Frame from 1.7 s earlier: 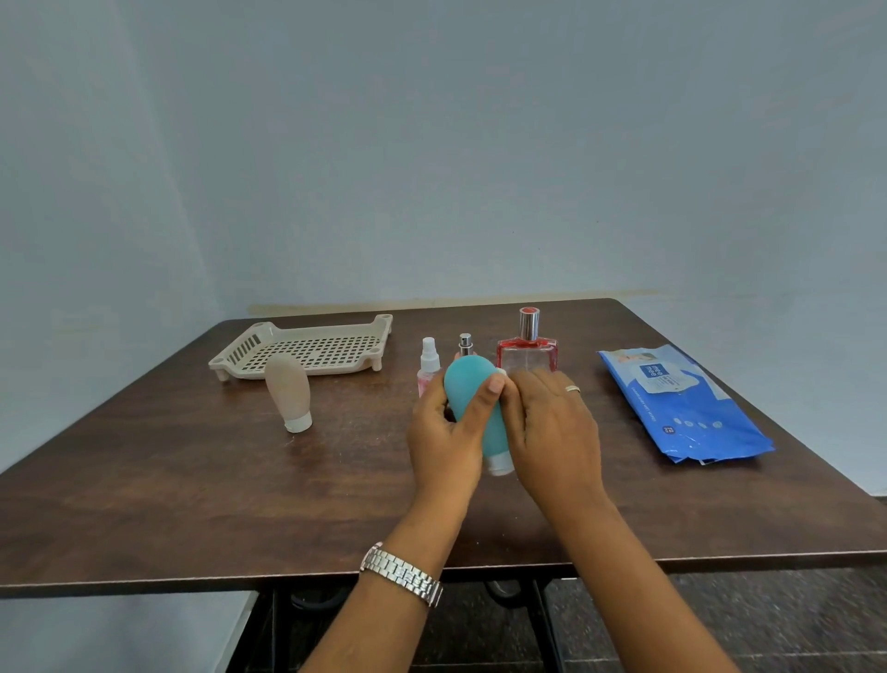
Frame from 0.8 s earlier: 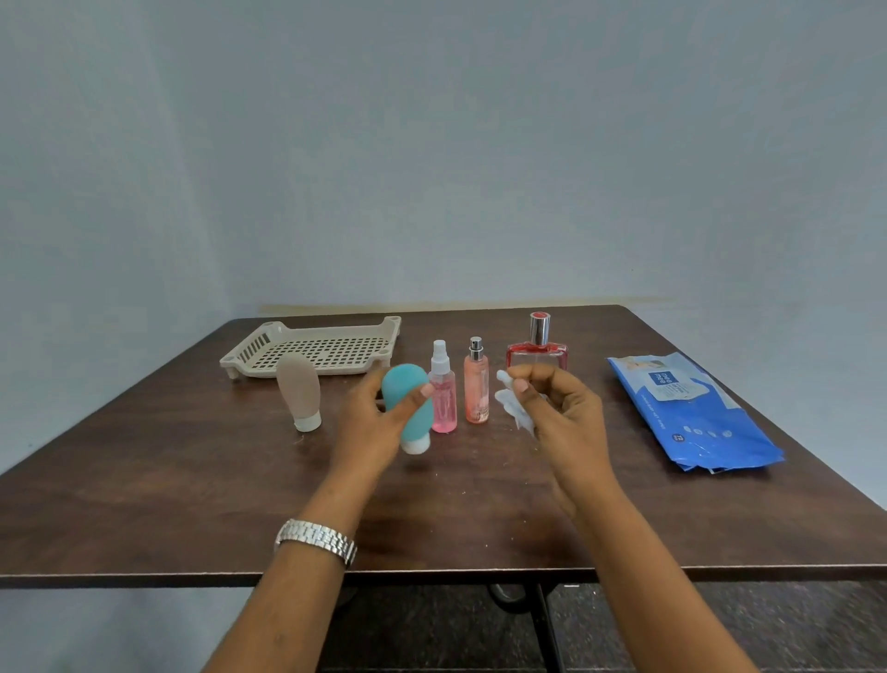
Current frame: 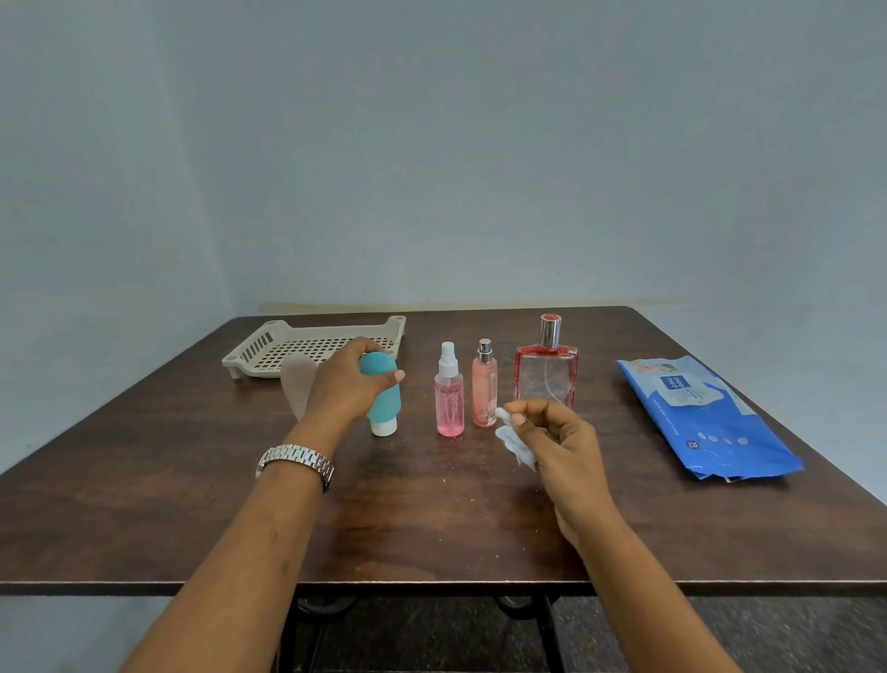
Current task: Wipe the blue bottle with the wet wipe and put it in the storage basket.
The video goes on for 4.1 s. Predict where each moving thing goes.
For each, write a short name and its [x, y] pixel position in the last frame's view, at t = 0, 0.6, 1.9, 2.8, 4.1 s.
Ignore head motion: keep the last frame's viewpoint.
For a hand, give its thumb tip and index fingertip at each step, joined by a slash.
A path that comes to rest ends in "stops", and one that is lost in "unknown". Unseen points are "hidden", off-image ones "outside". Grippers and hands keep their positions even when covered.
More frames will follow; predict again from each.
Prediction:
blue squeeze bottle: [383, 391] [378, 393] [378, 393] [378, 393] [283, 338]
beige squeeze bottle: [297, 387] [297, 387] [253, 339] stops
white wet wipe: [513, 440] [505, 441] [445, 470] [451, 471] [443, 477]
left hand: [404, 371]/[385, 353] [320, 411]/[260, 350] [271, 357]/[232, 332] [375, 435]/[376, 354] [298, 349]/[270, 339]
right hand: [511, 413]/[505, 409] [503, 414]/[496, 407] [433, 450]/[428, 448] [433, 451]/[430, 448] [427, 467]/[418, 451]

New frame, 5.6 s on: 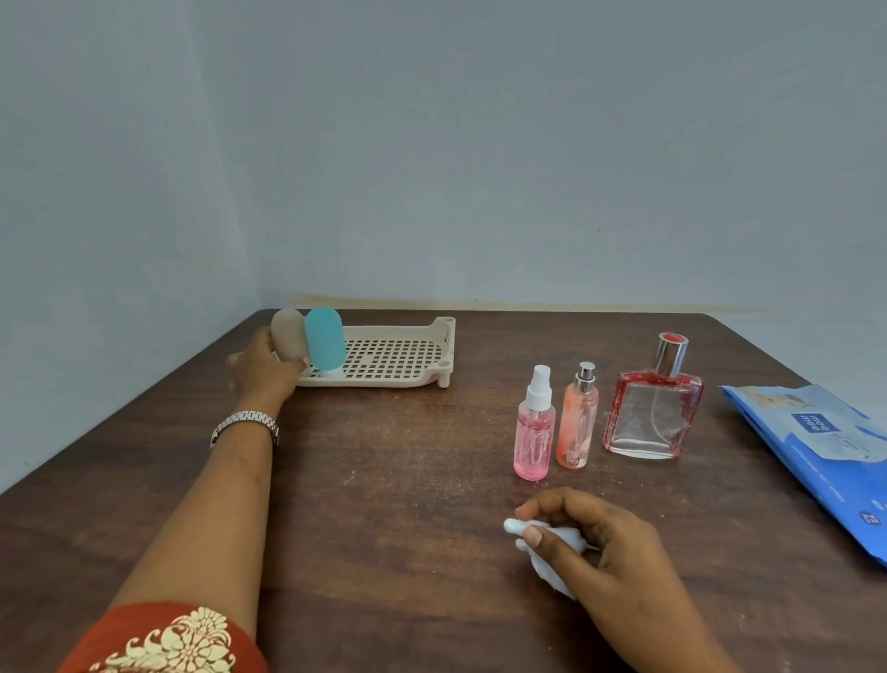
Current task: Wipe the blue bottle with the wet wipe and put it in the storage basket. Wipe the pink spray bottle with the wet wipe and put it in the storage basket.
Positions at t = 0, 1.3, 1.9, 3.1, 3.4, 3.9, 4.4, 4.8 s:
pink spray bottle with white nozzle: [535, 427] [535, 427] [535, 427] [533, 442] [516, 485] [493, 503] [490, 507] [485, 505]
white wet wipe: [550, 554] [550, 552] [548, 549] [612, 475] [596, 473] [543, 495] [502, 478] [477, 530]
left hand: [308, 359]/[278, 331] [328, 340]/[301, 317] [328, 332]/[297, 314] [556, 459]/[539, 416] [530, 484]/[525, 453] [461, 464]/[521, 472] [461, 477]/[512, 494] [460, 474]/[523, 484]
right hand: [525, 534]/[516, 512] [520, 528]/[515, 525] [519, 524]/[517, 514] [608, 473]/[623, 438] [594, 474]/[592, 432] [540, 490]/[535, 457] [519, 484]/[497, 463] [521, 541]/[481, 521]

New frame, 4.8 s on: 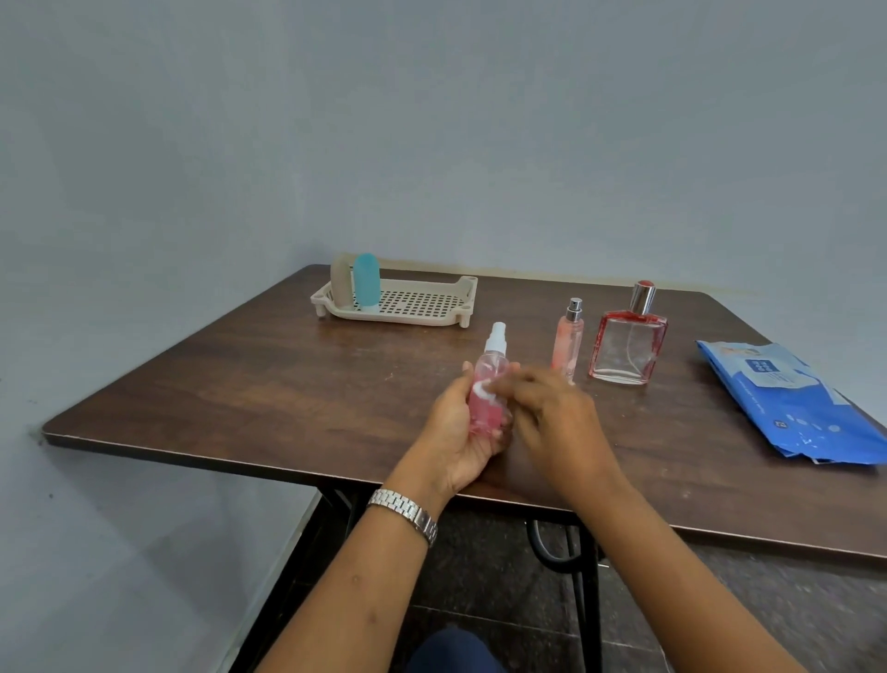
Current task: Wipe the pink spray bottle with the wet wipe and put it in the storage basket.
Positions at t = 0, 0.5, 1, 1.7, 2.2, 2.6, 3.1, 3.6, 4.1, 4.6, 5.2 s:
pink spray bottle with white nozzle: [489, 384] [491, 382] [496, 382] [485, 386] [486, 387] [490, 389] [493, 385] [495, 387] [487, 393] [473, 398] [460, 397]
white wet wipe: [482, 390] [489, 403] [502, 394] [481, 367] [484, 373] [485, 397] [488, 422] [492, 421] [487, 426] [470, 410] [463, 409]
left hand: [473, 364]/[518, 375] [488, 368]/[501, 368] [486, 364]/[504, 364] [470, 364]/[486, 363] [485, 366]/[482, 368] [492, 367]/[485, 369] [483, 368]/[483, 367] [496, 369]/[486, 361] [487, 363]/[490, 363] [459, 361]/[487, 370] [435, 367]/[477, 367]
right hand: [511, 396]/[485, 386] [512, 411]/[488, 397] [522, 405]/[501, 388] [504, 373]/[483, 360] [504, 378]/[485, 372] [510, 401]/[489, 401] [505, 427]/[493, 428] [513, 442]/[497, 430] [510, 433]/[486, 428] [492, 421]/[469, 413] [487, 418]/[460, 404]

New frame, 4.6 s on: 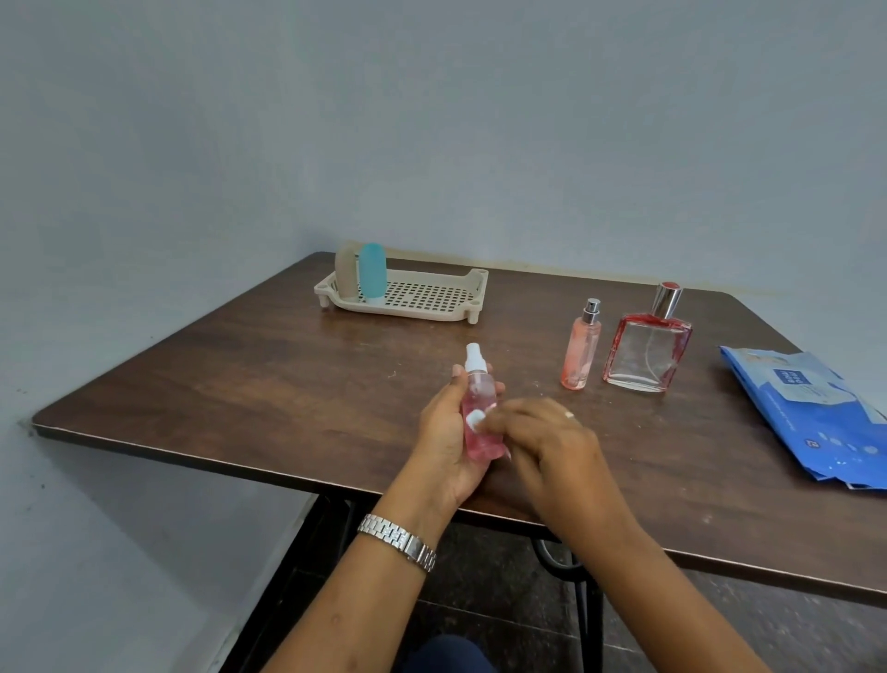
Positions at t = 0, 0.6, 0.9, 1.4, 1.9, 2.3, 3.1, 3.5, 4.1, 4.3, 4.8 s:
pink spray bottle with white nozzle: [480, 405] [465, 404] [468, 404] [463, 391] [488, 387] [487, 387] [478, 379] [491, 375] [498, 392] [492, 387] [480, 386]
white wet wipe: [475, 419] [468, 418] [480, 400] [511, 406] [468, 341] [476, 363] [468, 360] [482, 352] [491, 407] [497, 402] [486, 366]
left hand: [466, 364]/[496, 374] [440, 369]/[485, 371] [442, 361]/[487, 373] [439, 335]/[468, 353] [466, 343]/[508, 344] [456, 347]/[504, 341] [449, 310]/[519, 332] [457, 317]/[516, 323] [481, 336]/[514, 345] [467, 338]/[513, 341] [457, 320]/[518, 331]
right hand: [499, 433]/[474, 423] [493, 428]/[465, 413] [493, 403]/[475, 388] [512, 403]/[499, 394] [494, 341]/[472, 342] [505, 366]/[478, 361] [502, 373]/[470, 358] [507, 358]/[486, 345] [516, 413]/[491, 409] [524, 402]/[501, 394] [508, 395]/[487, 366]

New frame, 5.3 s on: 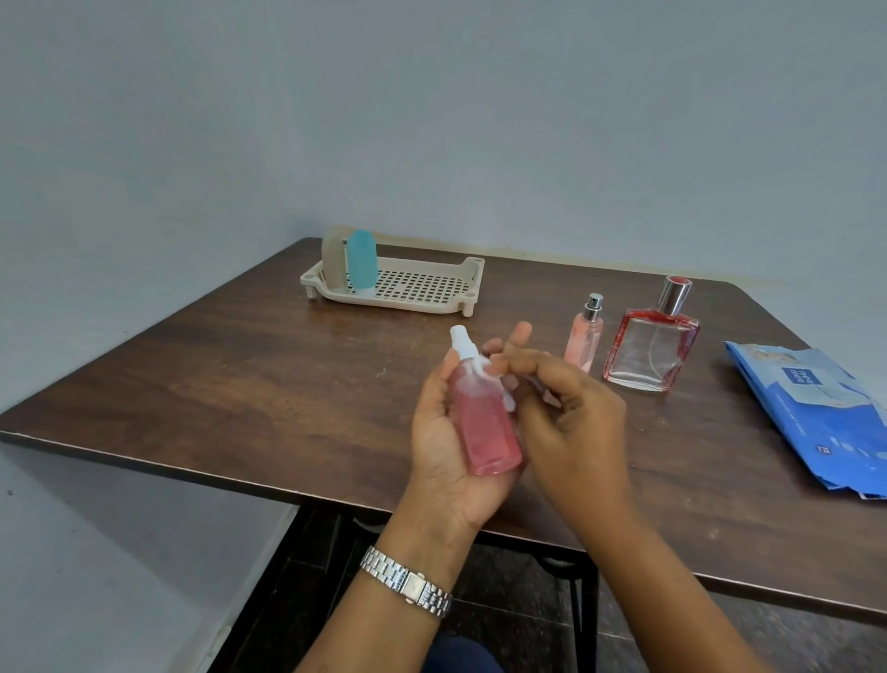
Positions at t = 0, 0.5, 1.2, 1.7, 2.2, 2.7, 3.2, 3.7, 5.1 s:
pink spray bottle with white nozzle: [481, 405] [444, 386] [459, 373] [509, 417] [496, 436] [499, 416] [501, 442] [513, 429] [520, 443]
white wet wipe: [489, 375] [494, 418] [554, 442] [546, 375] [518, 402] [511, 376] [522, 376] [527, 392] [538, 373]
left hand: [462, 351]/[517, 339] [405, 320]/[446, 323] [511, 349]/[476, 341] [473, 359]/[506, 370] [468, 352]/[542, 414] [469, 360]/[484, 350] [462, 356]/[530, 357] [500, 363]/[507, 349] [549, 399]/[507, 345]
right hand: [507, 381]/[489, 362] [498, 409]/[466, 389] [544, 406]/[525, 413] [564, 376]/[543, 338] [510, 407]/[484, 356] [480, 366]/[489, 324] [474, 356]/[516, 302] [515, 315]/[509, 313] [543, 313]/[524, 342]

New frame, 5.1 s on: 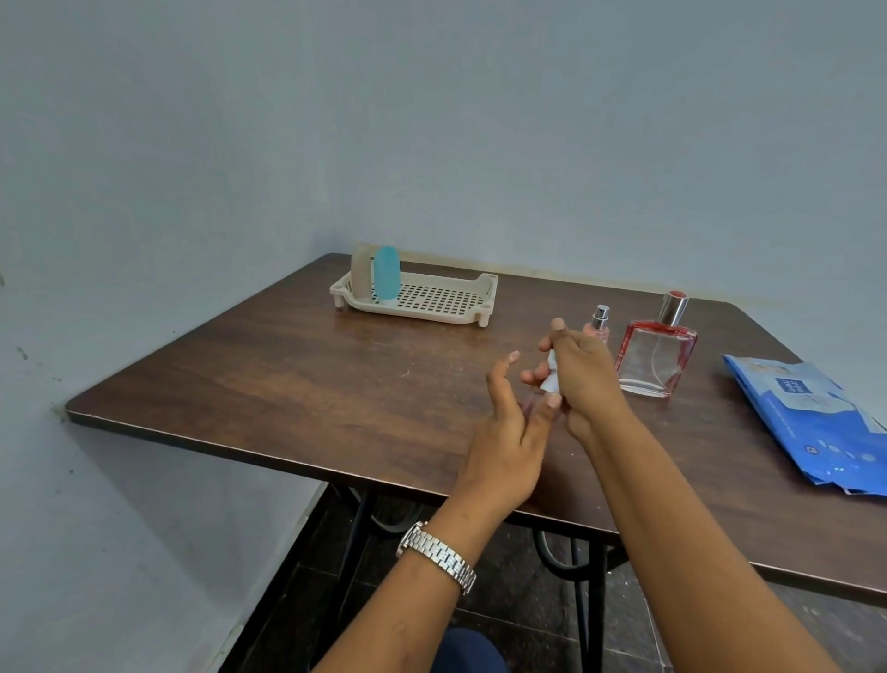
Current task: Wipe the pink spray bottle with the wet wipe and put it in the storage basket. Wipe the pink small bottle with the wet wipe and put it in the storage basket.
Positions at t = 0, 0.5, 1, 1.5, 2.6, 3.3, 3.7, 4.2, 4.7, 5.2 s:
pink spray bottle with white nozzle: [545, 411] [494, 364] [418, 270] [420, 274] [409, 277] stops
slim pink bottle with silver top: [597, 333] [597, 333] [597, 333] [597, 333] [597, 333] [595, 348] [593, 344] [541, 342] [540, 361] [512, 353]
white wet wipe: [552, 373] [561, 321] [500, 311] [482, 317] [497, 330] [647, 324] [667, 342] [536, 312] [532, 297] [514, 318]
left hand: [563, 391]/[525, 346] [505, 350]/[503, 351] [425, 256]/[411, 258] [425, 265]/[410, 263] [413, 271]/[395, 259] [609, 373]/[597, 326] [605, 349]/[588, 326] [504, 310]/[568, 312] [479, 309]/[550, 293] [446, 310]/[534, 297]
right hand: [557, 320]/[540, 345] [588, 267]/[561, 284] [492, 297]/[492, 278] [474, 298]/[472, 295] [485, 317]/[489, 300] [641, 317]/[653, 294] [665, 330]/[673, 313] [541, 330]/[536, 290] [533, 322]/[527, 273] [507, 357]/[509, 289]

